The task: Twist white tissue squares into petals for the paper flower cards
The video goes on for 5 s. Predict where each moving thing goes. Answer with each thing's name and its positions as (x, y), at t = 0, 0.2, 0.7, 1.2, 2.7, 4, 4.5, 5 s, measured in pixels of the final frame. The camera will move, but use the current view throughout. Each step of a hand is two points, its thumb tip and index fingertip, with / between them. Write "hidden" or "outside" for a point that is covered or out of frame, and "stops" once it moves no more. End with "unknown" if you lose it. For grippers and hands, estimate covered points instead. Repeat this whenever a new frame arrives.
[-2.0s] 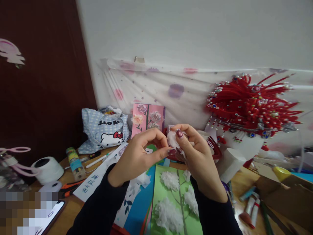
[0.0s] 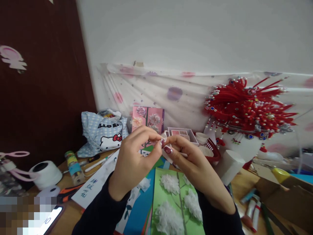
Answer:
stack of white tissue squares: (165, 142) (166, 141) (166, 139) (161, 140) (176, 153) (175, 149) (189, 162) (179, 169)
left hand: (156, 140)/(161, 144) (159, 142)/(166, 145) (153, 140)/(158, 143) (142, 130)/(141, 131) (167, 140)/(170, 140) (176, 148)/(168, 147) (172, 142)/(162, 151) (181, 149)/(169, 162)
right hand: (165, 147)/(161, 148) (168, 145)/(161, 147) (170, 146)/(164, 151) (168, 147)/(165, 154) (174, 146)/(167, 146) (177, 142)/(181, 161) (187, 145)/(189, 172) (173, 157)/(173, 179)

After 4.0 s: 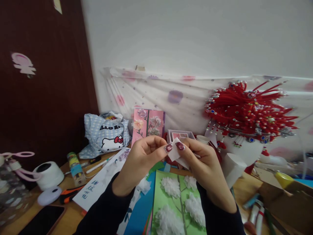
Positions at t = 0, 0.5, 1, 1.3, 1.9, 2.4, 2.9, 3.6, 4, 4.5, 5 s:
stack of white tissue squares: (175, 151) (188, 163) (179, 170) (177, 168) (179, 171) (180, 172) (180, 176) (174, 161) (177, 169) (179, 172) (178, 166)
left hand: (176, 150)/(168, 149) (172, 144)/(162, 152) (180, 151)/(169, 163) (171, 143)/(168, 165) (172, 163)/(171, 174) (172, 164)/(169, 173) (171, 165)/(171, 174) (166, 158)/(163, 168) (168, 159)/(167, 168) (170, 161)/(168, 171) (178, 155)/(168, 162)
right hand: (177, 144)/(181, 163) (186, 147)/(189, 173) (173, 159)/(173, 180) (174, 160)/(172, 182) (175, 163)/(177, 181) (176, 165)/(182, 184) (173, 162)/(182, 189) (177, 162)/(177, 183) (172, 157)/(177, 181) (172, 159)/(178, 180) (174, 157)/(182, 175)

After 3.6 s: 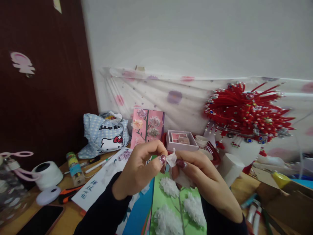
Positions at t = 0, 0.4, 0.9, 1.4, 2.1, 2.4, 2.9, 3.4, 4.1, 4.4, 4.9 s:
stack of white tissue squares: (173, 161) (175, 169) (177, 172) (177, 166) (172, 153) (174, 148) (176, 150) (171, 152) (182, 163) (183, 156) (185, 162)
left hand: (165, 158)/(162, 168) (167, 159)/(165, 168) (168, 161)/(167, 171) (176, 155)/(167, 162) (162, 144)/(157, 158) (157, 141)/(154, 155) (139, 148)/(134, 156) (143, 141)/(145, 142) (176, 161)/(185, 155) (181, 160)/(184, 153) (176, 155)/(178, 156)
right hand: (176, 162)/(176, 183) (170, 157)/(176, 180) (171, 159)/(176, 179) (173, 157)/(180, 174) (179, 154)/(177, 169) (181, 153)/(180, 168) (182, 148)/(180, 164) (178, 151)/(179, 165) (179, 153)/(184, 171) (177, 155)/(181, 171) (183, 146)/(182, 168)

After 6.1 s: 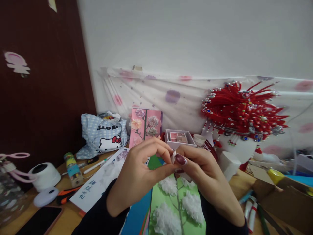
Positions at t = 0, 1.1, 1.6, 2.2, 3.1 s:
stack of white tissue squares: (176, 160) (175, 158) (173, 150) (172, 150) (173, 142)
single white tissue square: hidden hidden hidden (168, 147) (153, 136)
left hand: (180, 163)/(169, 168) (167, 153)/(178, 152) (161, 147)/(166, 148) (161, 146)/(164, 151) (147, 134)/(148, 137)
right hand: (173, 156)/(182, 175) (178, 155)/(184, 175) (175, 152)/(170, 164) (176, 153)/(171, 166) (183, 151)/(179, 162)

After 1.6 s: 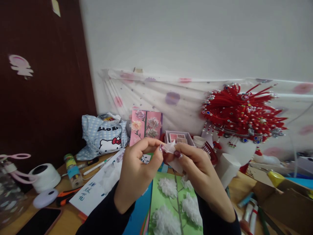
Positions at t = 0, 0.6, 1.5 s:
stack of white tissue squares: (172, 151) (171, 152) (173, 143)
single white tissue square: hidden (168, 148) (153, 138)
left hand: (161, 149)/(166, 149) (161, 147)/(164, 153) (147, 135)/(148, 138)
right hand: (175, 153)/(170, 165) (175, 155)/(171, 167) (183, 153)/(179, 163)

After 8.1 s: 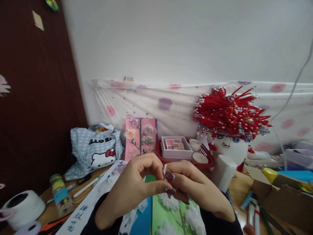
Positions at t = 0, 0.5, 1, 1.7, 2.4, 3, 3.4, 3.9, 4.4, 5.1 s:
stack of white tissue squares: (165, 170) (170, 159) (168, 160) (166, 157) (166, 156) (167, 155) (171, 155) (168, 156) (166, 154) (162, 158)
left hand: (176, 186)/(160, 184) (163, 166)/(170, 163) (160, 166)/(171, 165) (162, 156)/(164, 154) (134, 156)/(132, 158) (158, 160)/(167, 158) (162, 164)/(171, 162) (158, 160)/(165, 159) (154, 156)/(156, 153) (118, 168)/(120, 168)
right hand: (163, 174)/(172, 193) (171, 160)/(170, 180) (168, 162)/(177, 181) (168, 163)/(169, 178) (172, 161)/(178, 176) (168, 160)/(169, 174) (170, 159)/(175, 180) (169, 160)/(166, 177) (169, 161)/(173, 180) (167, 168)/(166, 178)

